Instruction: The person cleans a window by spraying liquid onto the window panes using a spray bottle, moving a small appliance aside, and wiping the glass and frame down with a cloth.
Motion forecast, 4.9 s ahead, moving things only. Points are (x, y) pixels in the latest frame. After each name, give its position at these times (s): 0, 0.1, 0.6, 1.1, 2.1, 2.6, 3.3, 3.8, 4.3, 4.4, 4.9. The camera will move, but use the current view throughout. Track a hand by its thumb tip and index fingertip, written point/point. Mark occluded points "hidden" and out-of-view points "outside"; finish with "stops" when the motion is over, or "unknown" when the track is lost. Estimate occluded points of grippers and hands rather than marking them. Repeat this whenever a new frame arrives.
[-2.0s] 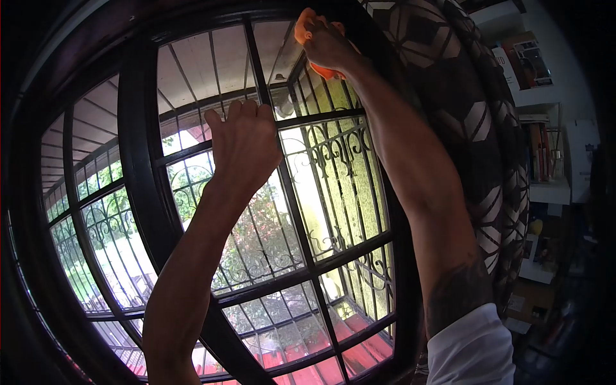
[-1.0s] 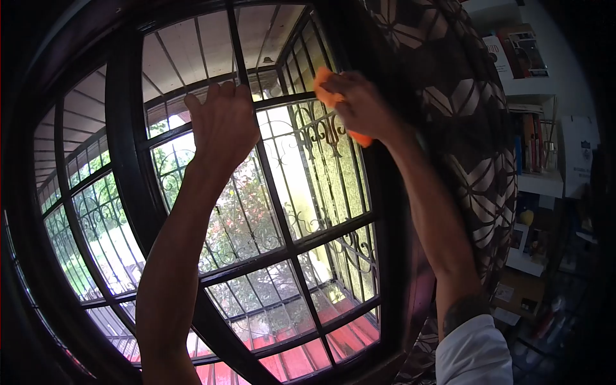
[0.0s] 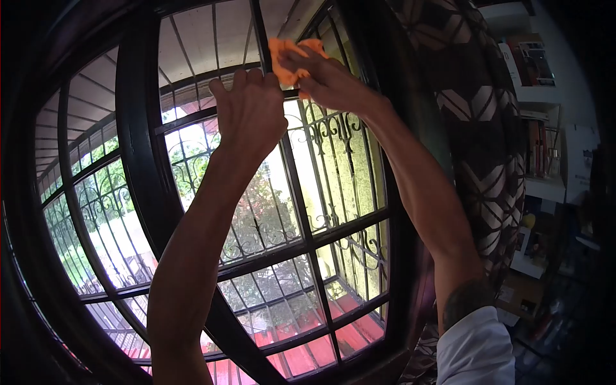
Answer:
orange cleaning cloth: (295, 62) (302, 83) (311, 16) (325, 78) (342, 80) (289, 13) (298, 13) (300, 94) (364, 73) (349, 33) (344, 52)
right hand: (296, 75)/(283, 51) (305, 91)/(288, 78) (296, 9)/outside (333, 85)/(321, 64) (352, 83)/(337, 68) (266, 10)/outside (281, 6)/outside (303, 98)/(289, 79) (360, 65)/(351, 49) (344, 23)/(340, 6) (331, 48)/(320, 27)

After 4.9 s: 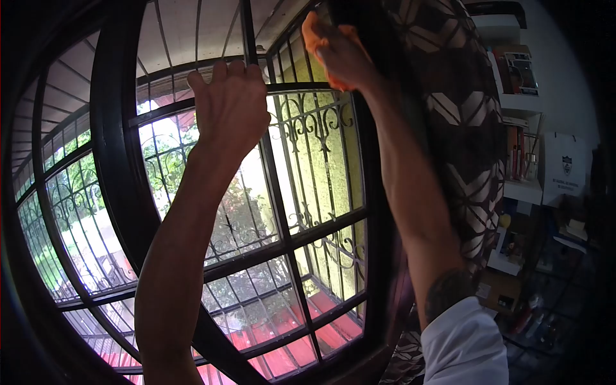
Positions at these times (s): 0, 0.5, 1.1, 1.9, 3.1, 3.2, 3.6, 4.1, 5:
orange cleaning cloth: (329, 50) (300, 96) (363, 117) (255, 152) (222, 236) (208, 185) (232, 151) (216, 132) (201, 196)
left hand: (245, 98)/(246, 80) (243, 94)/(244, 81) (238, 109)/(244, 91) (124, 170)/(130, 134) (169, 265)/(171, 240) (199, 290)/(198, 266) (202, 297)/(200, 275) stops
right hand: (317, 45)/(308, 23) (289, 103)/(276, 77) (371, 110)/(370, 93) (242, 183)/(231, 130) (229, 256)/(206, 233) (204, 212)/(186, 176) (224, 178)/(225, 140) (205, 153)/(201, 116) (194, 221)/(174, 189)

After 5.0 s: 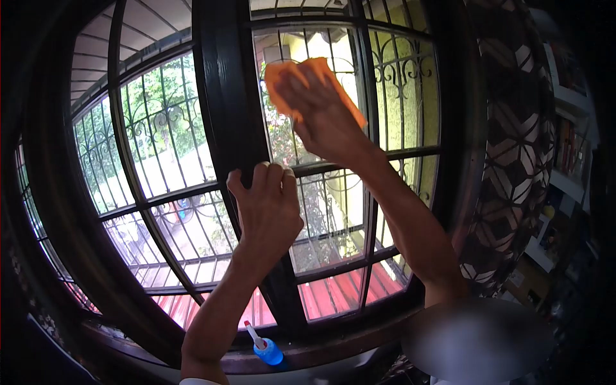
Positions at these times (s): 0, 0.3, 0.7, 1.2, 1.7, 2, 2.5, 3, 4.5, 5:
orange cleaning cloth: (306, 92) (309, 166) (349, 166) (349, 103) (356, 91) (357, 73) (340, 105) (298, 91) (360, 87) (310, 56)
left hand: (278, 198)/(287, 173) (260, 167)/(267, 138) (242, 184)/(257, 152) (278, 196)/(285, 168) stops
right hand: (293, 115)/(281, 83) (295, 197)/(276, 168) (354, 179)/(347, 150) (346, 130)/(348, 91) (338, 112)/(345, 75) (331, 88)/(341, 54) (323, 123)/(317, 88) (283, 106)/(264, 78) (340, 97)/(343, 68) (303, 75)/(286, 51)

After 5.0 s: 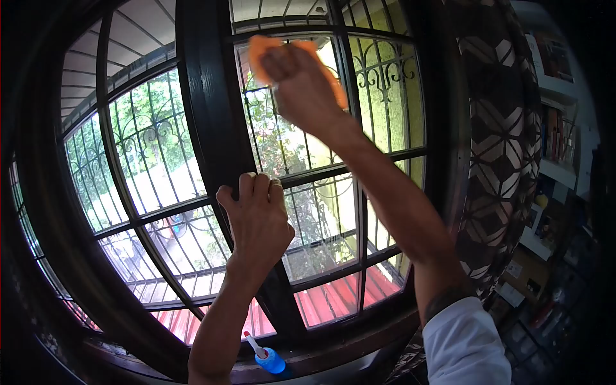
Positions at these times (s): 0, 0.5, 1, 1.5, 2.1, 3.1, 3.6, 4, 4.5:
orange cleaning cloth: (292, 67) (338, 131) (307, 179) (378, 175) (324, 118) (330, 76) (310, 63) (300, 121) (294, 171)
left hand: (268, 211)/(274, 184) (267, 210)/(275, 180) (255, 201)/(271, 159) (276, 213)/(283, 179) (274, 213)/(278, 181) (270, 214)/(276, 180) (272, 215)/(277, 180) (274, 214)/(277, 179) (259, 219)/(260, 178)
right hand: (286, 86)/(269, 64) (342, 152)/(328, 124) (294, 194)/(276, 176) (402, 152)/(379, 146) (306, 138)/(308, 102) (323, 96)/(309, 64) (311, 84)/(285, 63) (320, 131)/(285, 115) (298, 190)/(269, 177)

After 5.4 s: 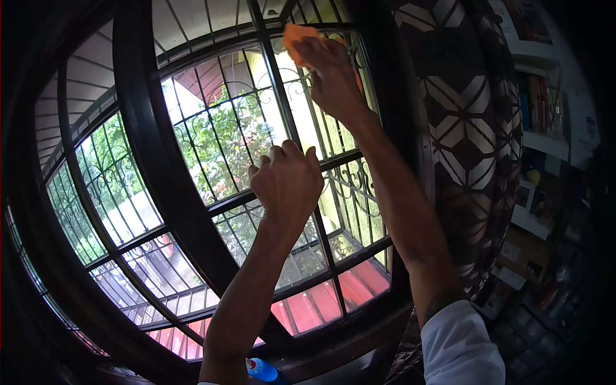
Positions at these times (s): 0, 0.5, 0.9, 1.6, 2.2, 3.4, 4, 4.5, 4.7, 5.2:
orange cleaning cloth: (310, 50) (328, 74) (339, 44) (330, 75) (323, 116) (353, 64) (304, 55) (357, 50) (373, 126) (363, 147)
right hand: (316, 66)/(298, 38) (342, 102)/(322, 76) (343, 64)/(326, 40) (347, 99)/(326, 72) (346, 132)/(322, 112) (350, 70)/(336, 44) (300, 69)/(280, 50) (355, 73)/(348, 46) (375, 148)/(364, 123) (369, 161)/(353, 142)

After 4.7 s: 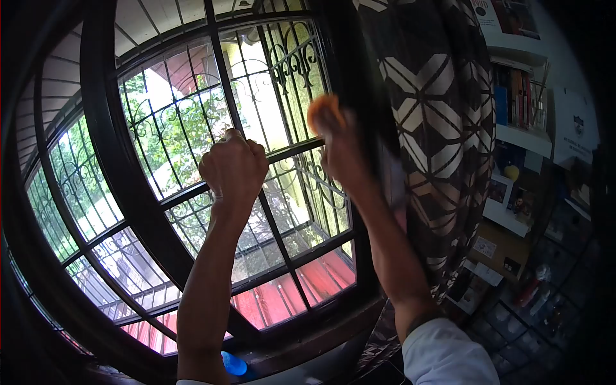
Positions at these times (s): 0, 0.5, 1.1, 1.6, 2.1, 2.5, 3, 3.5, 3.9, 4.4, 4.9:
orange cleaning cloth: (325, 116) (312, 138) (247, 66) (316, 138) (325, 138) (314, 36) (328, 137) (335, 134) (342, 265) (316, 338) (307, 348)
left hand: (248, 141)/(235, 144) (250, 142)/(237, 146) (248, 142)/(237, 146) (246, 135)/(236, 147) (249, 138)/(238, 150) (248, 139)/(237, 145) (247, 138)/(236, 146) (249, 138)/(238, 147) (252, 147)/(239, 156) (294, 342)/(294, 347) (284, 351)/(278, 341)
right hand: (329, 139)/(315, 112) (321, 152)/(301, 132) (261, 92)/(235, 68) (322, 156)/(304, 136) (328, 164)/(311, 138) (311, 56)/(299, 24) (336, 146)/(316, 120) (336, 162)/(323, 140) (363, 248)/(341, 238) (341, 315)/(318, 321) (341, 329)/(309, 331)

